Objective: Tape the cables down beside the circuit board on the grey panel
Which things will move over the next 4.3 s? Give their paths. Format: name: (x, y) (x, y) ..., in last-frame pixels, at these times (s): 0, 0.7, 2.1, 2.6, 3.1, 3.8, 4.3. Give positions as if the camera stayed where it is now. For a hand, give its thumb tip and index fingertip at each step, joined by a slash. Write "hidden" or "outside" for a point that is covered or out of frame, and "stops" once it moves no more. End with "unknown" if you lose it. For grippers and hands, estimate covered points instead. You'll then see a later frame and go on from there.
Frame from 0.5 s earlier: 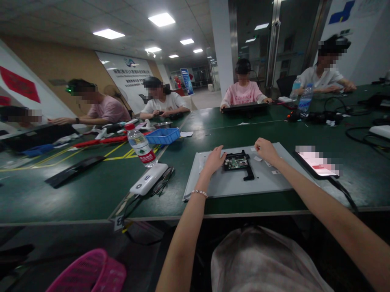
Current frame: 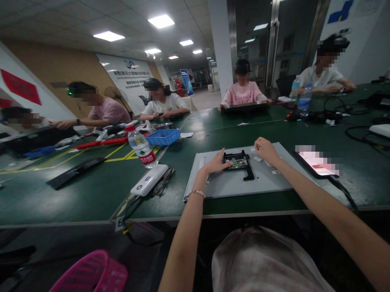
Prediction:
left hand: (232, 163)/(225, 149) (232, 171)/(226, 149) stops
right hand: (259, 148)/(257, 150) (259, 148)/(257, 151) (254, 150)/(250, 147) (254, 150)/(253, 151) (231, 150)/(229, 151) (235, 149)/(232, 150) (260, 152)/(259, 153)

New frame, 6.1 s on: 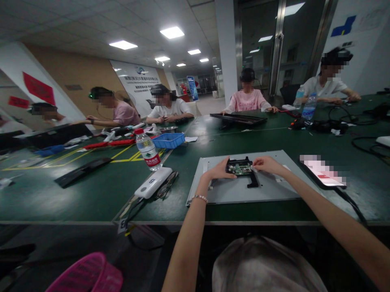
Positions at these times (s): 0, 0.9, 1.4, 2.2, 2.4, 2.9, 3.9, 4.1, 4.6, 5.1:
white tape strip: (205, 167) (205, 167) (205, 167) (205, 167) (205, 167) (205, 170) (202, 164) (208, 165) (219, 175) (218, 175)
left hand: (236, 179)/(230, 156) (250, 174)/(254, 165) (250, 174)/(255, 169) (249, 172)/(254, 166) (240, 164)/(242, 159) (207, 163)/(210, 158) (202, 160)/(205, 159) (207, 160)/(210, 160) (214, 170)/(216, 167) (215, 173)/(219, 171)
right hand: (254, 167)/(253, 168) (255, 167)/(252, 166) (254, 168)/(252, 167) (255, 167)/(252, 167) (255, 166)/(253, 166) (253, 169)/(252, 166) (256, 159)/(254, 158) (253, 158)/(250, 157) (235, 179)/(225, 174) (225, 178)/(224, 181)

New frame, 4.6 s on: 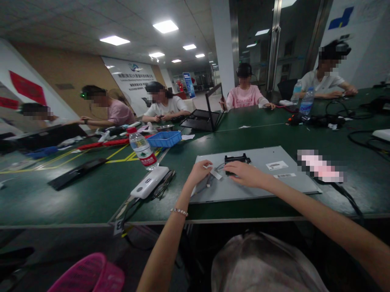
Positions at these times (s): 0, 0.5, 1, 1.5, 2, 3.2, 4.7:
left hand: (211, 168)/(213, 165) (212, 172)/(216, 169) (215, 176)/(217, 169) (214, 177)/(218, 168) (213, 176)/(218, 169) (212, 176)/(217, 169) (211, 173)/(217, 169)
right hand: (231, 177)/(222, 172) (222, 177)/(221, 179) (220, 180)/(220, 182) (222, 178)/(220, 180) (221, 178)/(221, 180) (219, 178)/(217, 179) (217, 183)/(216, 181)

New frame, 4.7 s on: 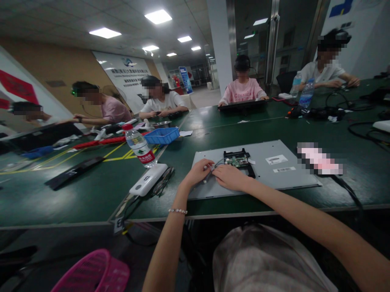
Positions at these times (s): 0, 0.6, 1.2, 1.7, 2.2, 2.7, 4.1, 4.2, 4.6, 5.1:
left hand: (209, 169)/(215, 165) (209, 169)/(214, 166) (209, 168)/(213, 167) (209, 168)/(212, 167) (209, 169)/(212, 167) (207, 167)/(211, 166) (220, 170)/(223, 168) (225, 180)/(230, 181) (226, 181)/(231, 173) (230, 193)/(232, 192)
right hand: (216, 178)/(215, 177) (216, 179)/(215, 176) (216, 179)/(214, 177) (216, 180)/(214, 178) (216, 180)/(213, 178) (217, 179)/(215, 179) (224, 173)/(217, 162) (230, 181)/(222, 168) (247, 185)/(240, 165) (240, 199)/(229, 179)

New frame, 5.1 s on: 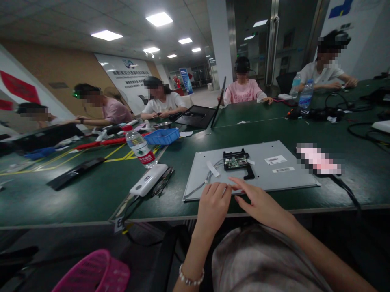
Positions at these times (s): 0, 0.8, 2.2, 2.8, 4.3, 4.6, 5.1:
white tape strip: (251, 161) (251, 161) (250, 162) (258, 159) stops
white tape strip: (213, 169) (208, 172) (198, 170) (198, 170) (198, 170) (198, 170) hidden
left hand: (229, 194)/(231, 192) (205, 168)/(207, 170) (227, 152)/(228, 153) (228, 149)/(229, 151) (244, 152)/(242, 150) (229, 154)/(229, 148) (232, 170)/(228, 148)
right hand: (238, 199)/(228, 179) (268, 180)/(261, 170) (251, 164)/(250, 162) (260, 157)/(260, 157) (257, 150)/(255, 150) (257, 155)/(253, 154) (254, 155)/(254, 155)

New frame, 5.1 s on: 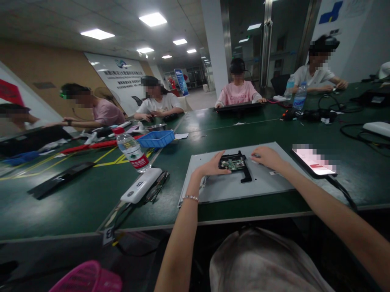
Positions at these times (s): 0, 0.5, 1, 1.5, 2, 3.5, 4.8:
white tape strip: (256, 161) (256, 161) (256, 161) hidden hidden (255, 162) (248, 166)
left hand: (229, 173)/(225, 150) (228, 174)/(223, 152) (229, 174)/(223, 152) (229, 176)/(223, 152) (229, 175)/(223, 152) (231, 173)/(225, 151) (243, 173)/(249, 162)
right hand: (252, 158)/(251, 157) (255, 153)/(253, 154) (243, 149)/(240, 150) (237, 153)/(235, 154) (238, 154)/(235, 155) (255, 161)/(255, 157) (248, 164)/(246, 163)

